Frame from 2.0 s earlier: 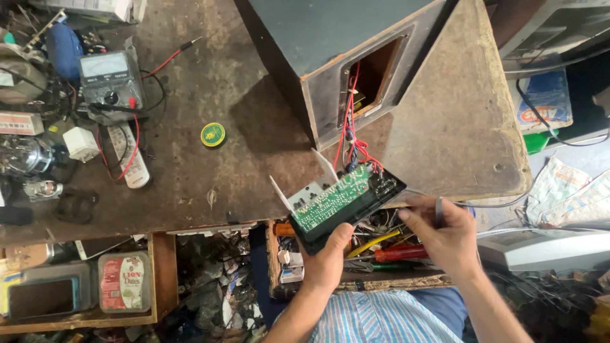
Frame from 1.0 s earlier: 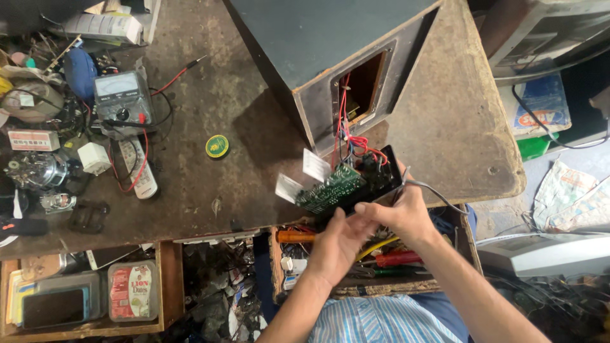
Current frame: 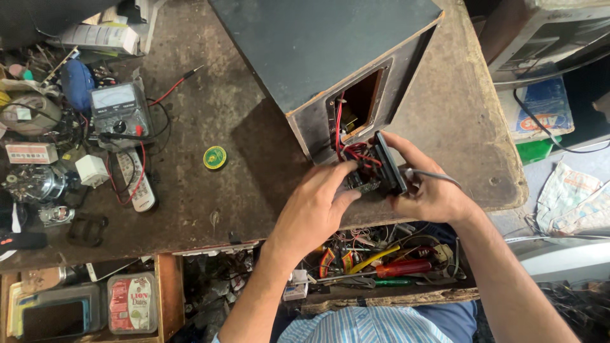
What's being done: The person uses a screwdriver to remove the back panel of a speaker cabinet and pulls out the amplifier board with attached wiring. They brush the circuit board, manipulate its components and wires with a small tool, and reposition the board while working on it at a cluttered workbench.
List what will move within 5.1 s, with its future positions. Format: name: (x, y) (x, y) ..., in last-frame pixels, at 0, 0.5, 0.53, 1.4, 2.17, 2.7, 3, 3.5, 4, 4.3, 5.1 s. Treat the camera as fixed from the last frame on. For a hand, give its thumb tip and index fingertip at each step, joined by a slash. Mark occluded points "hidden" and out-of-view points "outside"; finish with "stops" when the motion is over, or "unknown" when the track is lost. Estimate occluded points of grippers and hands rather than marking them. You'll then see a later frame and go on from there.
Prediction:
amplifier board with black panel: (374, 171) (373, 165) (372, 166) (383, 197) (387, 197) (387, 198) (387, 198) (386, 199) (385, 198) (386, 198) (380, 201)
left hand: (357, 194)/(354, 165) (358, 187)/(350, 162) (360, 188)/(352, 162) (358, 176)/(337, 152) (357, 170)/(339, 153) (356, 170)/(336, 149) (365, 175)/(341, 150) (361, 174)/(338, 152) (358, 176)/(337, 160) (358, 175)/(341, 160) (365, 185)/(348, 151)
right hand: (398, 202)/(383, 133) (372, 191)/(374, 142) (373, 190)/(372, 146) (399, 179)/(368, 179) (400, 183)/(373, 179) (402, 182)/(372, 175) (402, 182)/(375, 176) (402, 185)/(375, 178) (401, 185)/(372, 177) (401, 185)/(372, 176) (389, 192)/(374, 190)

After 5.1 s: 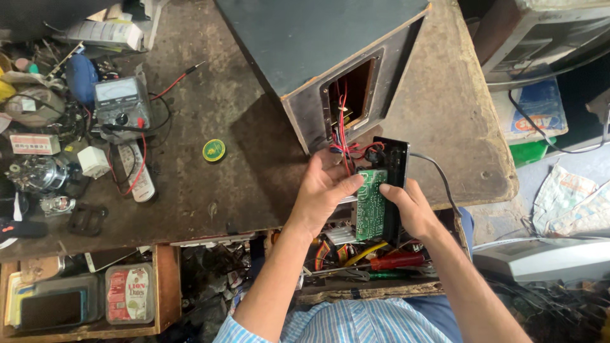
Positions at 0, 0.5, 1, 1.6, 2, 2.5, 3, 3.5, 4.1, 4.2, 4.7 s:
amplifier board with black panel: (376, 195) (374, 199) (372, 197) (371, 196) (372, 197) (371, 194) (360, 207) (349, 207) (329, 197) stops
grey power cord: (441, 174) (441, 174) (441, 174) (441, 174) (441, 174) (441, 174) (441, 174) (441, 174) (440, 187) (449, 181) (460, 169)
left hand: (360, 178)/(344, 146) (356, 179)/(344, 150) (354, 175)/(351, 156) (354, 174)/(348, 151) (353, 174)/(344, 150) (354, 170)/(346, 152) (341, 255)/(319, 222) (360, 247)/(343, 221) (308, 238)/(321, 251) (305, 232)/(318, 249) (304, 225)/(316, 248)
right hand: (385, 187)/(370, 186) (381, 196)/(369, 190) (380, 188)/(369, 191) (379, 190)/(368, 190) (380, 190)/(368, 191) (380, 186)/(370, 193) (387, 196)/(353, 201) (413, 239)/(402, 236) (494, 210)/(500, 200) (520, 198)/(526, 191) (532, 158)/(554, 151)

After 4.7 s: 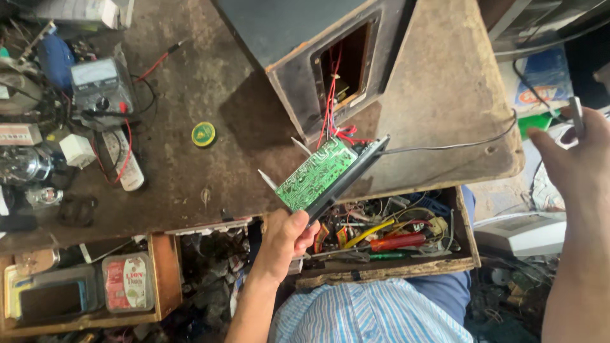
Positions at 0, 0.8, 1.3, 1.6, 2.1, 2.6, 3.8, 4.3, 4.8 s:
metal tweezers: (577, 116) (412, 214) (400, 225) (417, 190) (415, 206) (400, 205) (416, 157) stops
left hand: (300, 209)/(314, 231) (325, 225)/(324, 244) (314, 229)/(331, 234) (311, 226)/(336, 222) (278, 208)/(333, 215) (263, 198)/(332, 213) (286, 211)/(337, 215) (287, 212)/(337, 217) (290, 214)/(335, 215)
right hand: (538, 130)/(561, 122) (381, 203)/(390, 204) (375, 208)/(377, 209) (388, 186)/(393, 187) (385, 191)/(389, 193) (377, 191)/(381, 188) (386, 153)/(403, 151) stops

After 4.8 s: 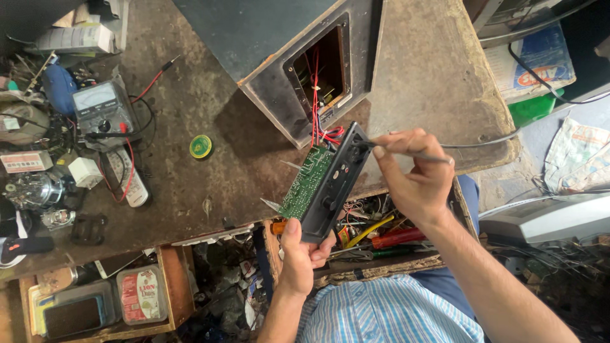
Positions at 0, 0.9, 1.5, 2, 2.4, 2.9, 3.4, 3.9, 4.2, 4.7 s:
metal tweezers: (408, 152) (411, 149) (443, 162) (401, 164) (400, 162) (400, 159) (403, 158) (388, 201) (404, 191) (402, 184)
left hand: (289, 217)/(335, 215) (288, 219)/(337, 215) (269, 215)/(335, 214) (262, 210)/(331, 218) (263, 211)/(326, 219) (264, 212)/(330, 219) (264, 212)/(326, 220) (265, 207)/(334, 213) (272, 210)/(336, 214) (313, 232)/(339, 232)
right hand: (380, 150)/(395, 150) (380, 150)/(396, 149) (401, 154)/(422, 153) (377, 159)/(394, 161) (376, 158)/(393, 156) (377, 157)/(396, 155) (379, 157)/(398, 155) (368, 189)/(381, 190) (374, 184)/(389, 185) (376, 192)/(387, 188)

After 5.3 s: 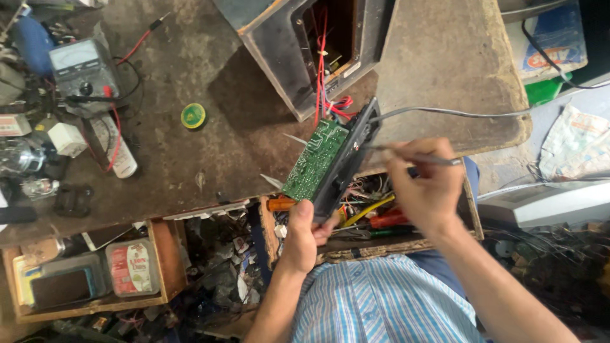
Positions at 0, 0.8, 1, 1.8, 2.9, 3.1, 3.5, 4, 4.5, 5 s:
amplifier board with black panel: (329, 160) (337, 146) (335, 146) (326, 150) (326, 159) (328, 161) (328, 163) (324, 164) (342, 167) (340, 167)
metal tweezers: (415, 155) (368, 215) (368, 217) (381, 187) (392, 190) (407, 163) (414, 151) (387, 192) (460, 158) (482, 160)
left hand: (299, 198)/(340, 202) (284, 181)/(351, 188) (278, 181)/(349, 188) (259, 182)/(335, 189) (286, 197)/(343, 191) (297, 203)/(344, 193) (300, 203)/(337, 209) (294, 208)/(338, 205) (354, 220)/(338, 199) (350, 211)/(306, 168)
right hand: (386, 163)/(403, 161) (346, 210)/(354, 212) (347, 216)/(354, 214) (364, 171)/(376, 174) (375, 175)/(385, 174) (380, 172)/(391, 170) (389, 155)/(399, 154) (376, 178)/(385, 176) (436, 160)/(455, 155) (453, 159)/(470, 155)

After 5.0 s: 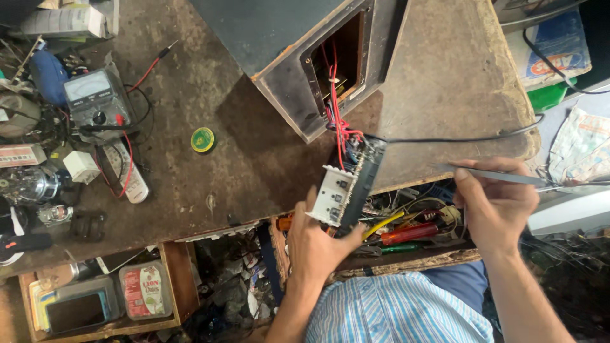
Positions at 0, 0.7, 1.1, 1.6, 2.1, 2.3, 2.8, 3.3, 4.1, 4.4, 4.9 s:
amplifier board with black panel: (348, 184) (341, 180) (337, 182) (339, 180) (335, 187) (338, 183) (337, 180) (347, 185) (373, 177) (368, 183) (368, 183)
metal tweezers: (491, 174) (407, 194) (397, 191) (408, 195) (474, 184) (482, 184) (431, 198) (397, 202) hidden hidden hidden
left hand: (360, 228)/(314, 186) (348, 224)/(305, 181) (344, 223)/(303, 182) (348, 220)/(309, 182) (342, 238)/(346, 231) (309, 227)/(358, 215) (304, 218)/(360, 215) (372, 234)/(321, 192) (398, 231)/(392, 205) (388, 232)/(386, 215) (388, 230)/(389, 213)
right hand: (462, 174)/(479, 169) (383, 180)/(396, 181) (380, 186)/(390, 188) (387, 189)/(400, 193) (498, 180)/(476, 180) (479, 175)/(456, 187) (402, 198)/(398, 196) (372, 213)/(373, 184) (398, 190)/(392, 188) stops

